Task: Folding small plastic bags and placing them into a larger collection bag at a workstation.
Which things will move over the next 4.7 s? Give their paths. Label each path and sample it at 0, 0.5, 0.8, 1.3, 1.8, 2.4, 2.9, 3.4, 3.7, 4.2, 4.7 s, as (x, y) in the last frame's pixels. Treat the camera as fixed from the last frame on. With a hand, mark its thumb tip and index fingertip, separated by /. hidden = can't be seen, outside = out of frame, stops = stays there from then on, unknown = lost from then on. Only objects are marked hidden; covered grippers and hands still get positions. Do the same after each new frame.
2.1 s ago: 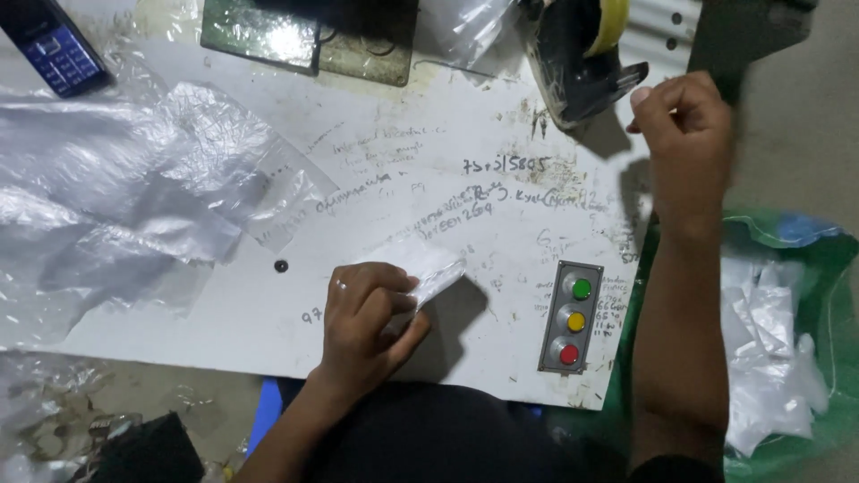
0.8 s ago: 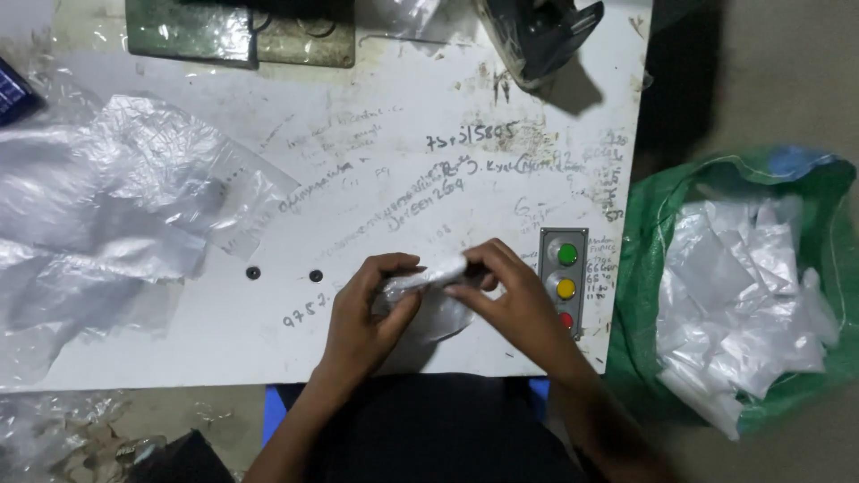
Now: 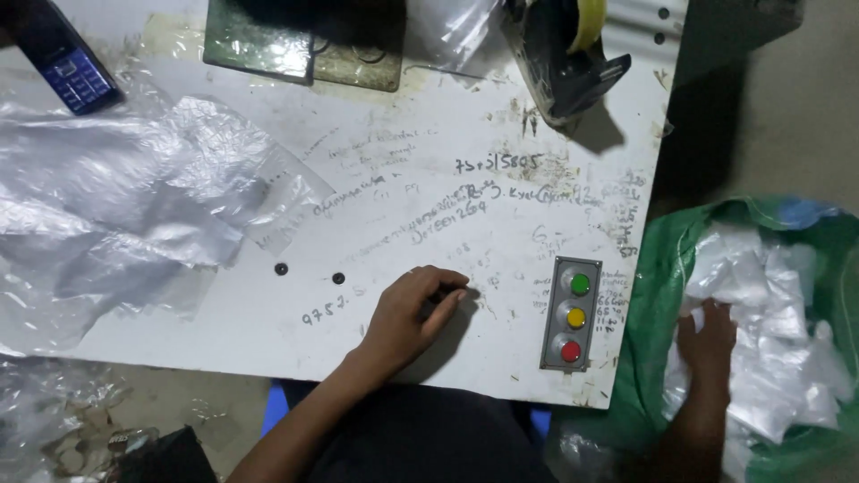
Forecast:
stack of small clear plastic bags: (454, 30) (454, 30) (454, 30) (454, 30) outside (492, 86) (630, 231) (453, 394) (432, 378) (466, 356) (488, 333)
stack of small clear plastic bags: hidden hidden hidden hidden outside outside (420, 198) (413, 234) stops
left hand: (461, 296)/(466, 283) (414, 275)/(414, 266) (226, 200)/(183, 206) (152, 130)/(172, 130) outside outside (423, 182)/(377, 126) (426, 411)/(440, 399) (393, 351)/(381, 346) (414, 335)/(420, 329) (325, 242)/(295, 251)
right hand: (687, 314)/(705, 297) (482, 261)/(482, 238) (394, 289)/(391, 277) (403, 278)/(395, 271) outside (506, 134)/(547, 99) (632, 241)/(686, 203) (490, 373)/(485, 357) (453, 395)/(449, 371) (464, 357)/(473, 321) (477, 335)/(488, 303)

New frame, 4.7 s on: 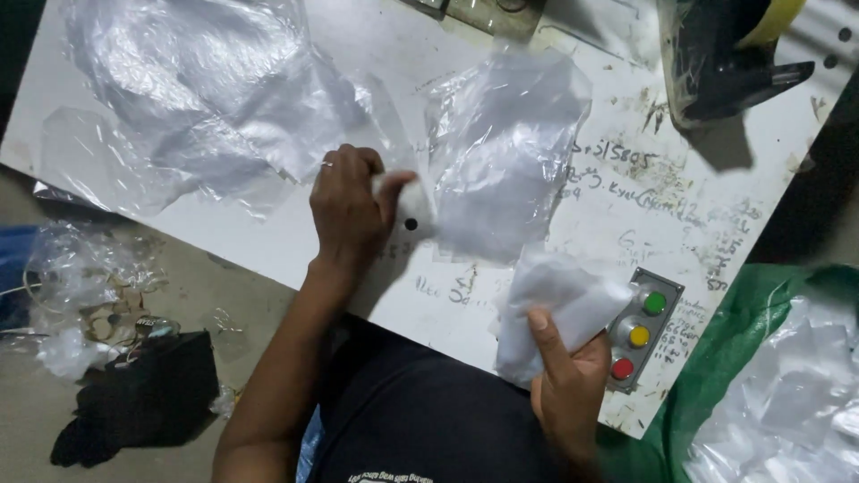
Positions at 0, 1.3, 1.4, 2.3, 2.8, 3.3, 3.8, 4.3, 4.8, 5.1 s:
stack of small clear plastic bags: (561, 309) (458, 342) (479, 336) (437, 318) (417, 310) (474, 303) (450, 308) (431, 367) (440, 306) (432, 342)
single clear plastic bag: (389, 188) (372, 289) (373, 308) (404, 297) (415, 302) (472, 297) (451, 300) (429, 361) (438, 298) (431, 336)
left hand: (410, 172)/(374, 174) (382, 285)/(393, 315) (365, 280)/(381, 307) (437, 316)/(432, 313) (443, 372)/(438, 362) (475, 337)/(487, 308) (442, 284)/(447, 256) (421, 323)/(423, 323) (417, 276)/(413, 264) (419, 314)/(429, 310)
right hand: (538, 311)/(555, 283) (432, 350)/(449, 316) (452, 338)/(469, 312) (443, 363)/(432, 332) (461, 365)/(464, 326) (514, 329)/(513, 319) (446, 339)/(473, 316) (452, 346)/(455, 325) (401, 380)/(405, 329) (434, 346)/(461, 298)

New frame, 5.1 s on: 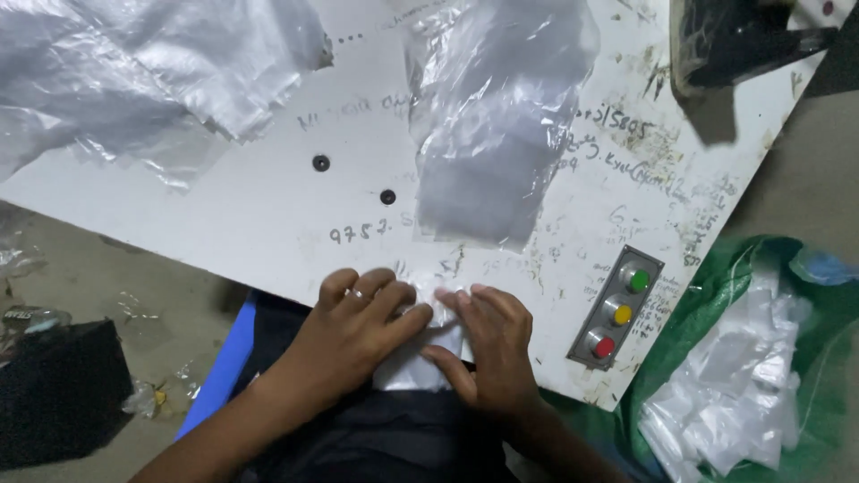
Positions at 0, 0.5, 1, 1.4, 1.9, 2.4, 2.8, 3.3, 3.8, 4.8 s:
stack of small clear plastic bags: (423, 346) (418, 349) (397, 276) (414, 286) (451, 280) (543, 353) hidden hidden hidden hidden
stack of small clear plastic bags: (499, 121) (499, 121) (499, 121) (499, 121) (499, 121) (499, 121) (505, 121) (482, 342) (437, 391) (531, 327)
single clear plastic bag: (423, 341) (418, 346) (397, 276) (414, 286) (451, 280) (543, 353) hidden hidden hidden hidden
left hand: (408, 316)/(421, 311) (416, 298)/(397, 303) (385, 335)/(373, 354) (412, 347)/(405, 364) (486, 344)/(481, 343) (504, 318)/(495, 307) (504, 99)/outside (478, 361)/(483, 364) (412, 354)/(413, 351) (203, 11)/(207, 59)
right hand: (422, 349)/(460, 296) (440, 302)/(448, 303) outside (818, 67)/(808, 107) (520, 313)/(520, 344) (539, 359)/(551, 344) (714, 386)/(736, 380) (511, 395)/(514, 352) (446, 432)/(441, 393) (511, 336)/(551, 298)

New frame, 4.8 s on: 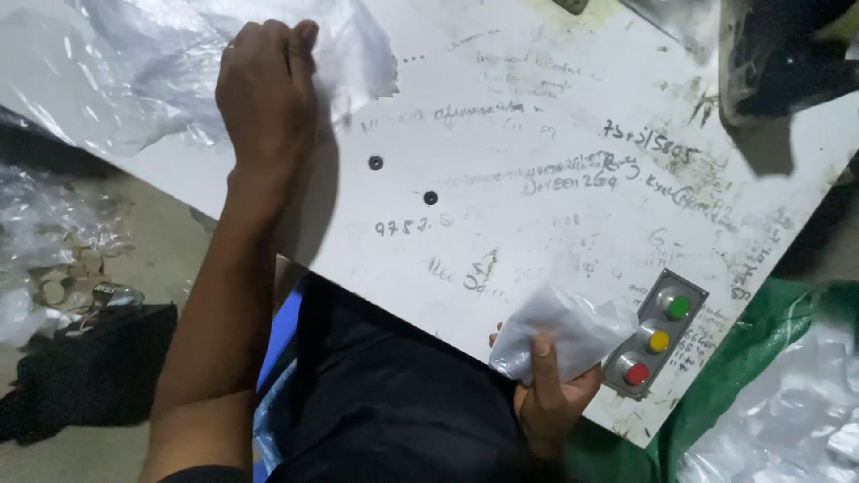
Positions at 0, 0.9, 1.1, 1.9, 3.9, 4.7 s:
stack of small clear plastic bags: (561, 335) (549, 322) (559, 333) (448, 320) (524, 232) (534, 210)
single clear plastic bag: (329, 54) (413, 180) (402, 212) (442, 278) (541, 229) (548, 194)
left hand: (302, 24)/(298, 64) (434, 200)/(431, 210) (365, 198)/(366, 199) (451, 300)/(429, 298) (631, 284)/(630, 256) (526, 194)/(543, 162)
right hand: (538, 335)/(583, 306) (532, 334)/(565, 304) (535, 344)/(593, 311) (462, 355)/(479, 321) (583, 265)/(563, 238) (517, 260)/(546, 209)

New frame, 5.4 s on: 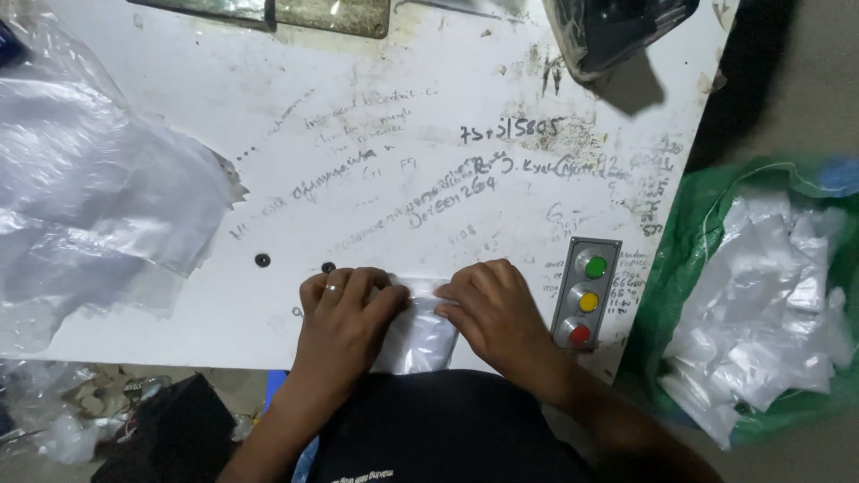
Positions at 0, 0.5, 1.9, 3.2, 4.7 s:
stack of small clear plastic bags: (419, 333) (413, 338) (465, 318) hidden hidden
single clear plastic bag: (419, 329) (413, 335) (465, 318) hidden hidden
green woven collection sack: (758, 302) (758, 302) (758, 302) (758, 302) (758, 382)
left hand: (402, 299)/(399, 295) (399, 318)/(395, 311) (459, 317)/(447, 320) (432, 281)/(429, 264) (441, 301)/(431, 265)
right hand: (439, 306)/(437, 289) (441, 300)/(440, 261) (478, 298)/(500, 312) (769, 244)/(825, 240) (643, 428)/(630, 461)

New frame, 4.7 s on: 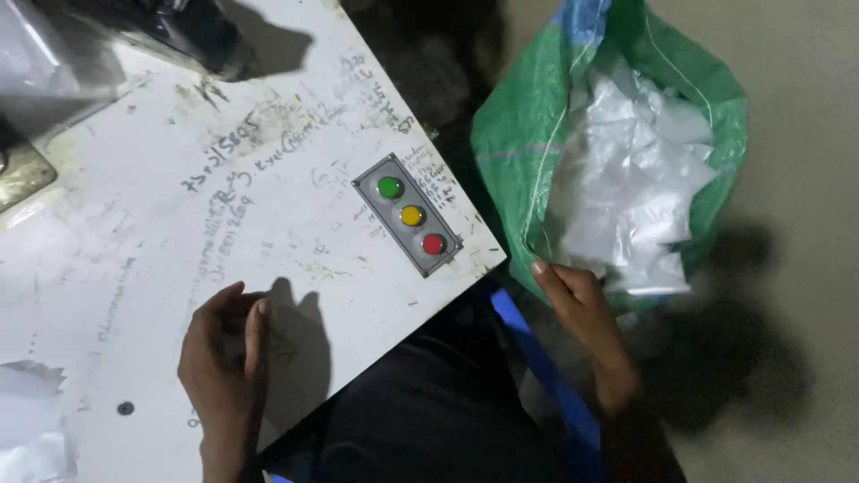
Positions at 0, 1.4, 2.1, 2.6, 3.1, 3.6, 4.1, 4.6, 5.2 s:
green woven collection sack: (615, 161) (548, 146) stops
stack of small clear plastic bags: (51, 56) outside (315, 207) (355, 402) (334, 390) (378, 308) (376, 313) (364, 323) (328, 377)
stack of small clear plastic bags: hidden outside (169, 308) (164, 319) stops
single clear plastic bag: hidden hidden hidden hidden hidden (1, 417) (42, 434) (102, 465) (265, 403)
left hand: (260, 311)/(239, 292) outside (125, 304)/(50, 321) (334, 429)/(324, 477) (304, 436)/(306, 409) (32, 413)/(6, 446) (70, 427)/(75, 448) (97, 449)/(103, 468) (241, 390)/(263, 401)
right hand: (538, 269)/(552, 302) outside/(39, 5) (317, 231)/(340, 189) (360, 386)/(328, 348) (353, 417)/(346, 359) (361, 350)/(363, 319) (357, 348)/(360, 314) (351, 364)/(356, 321) (310, 397)/(296, 369)

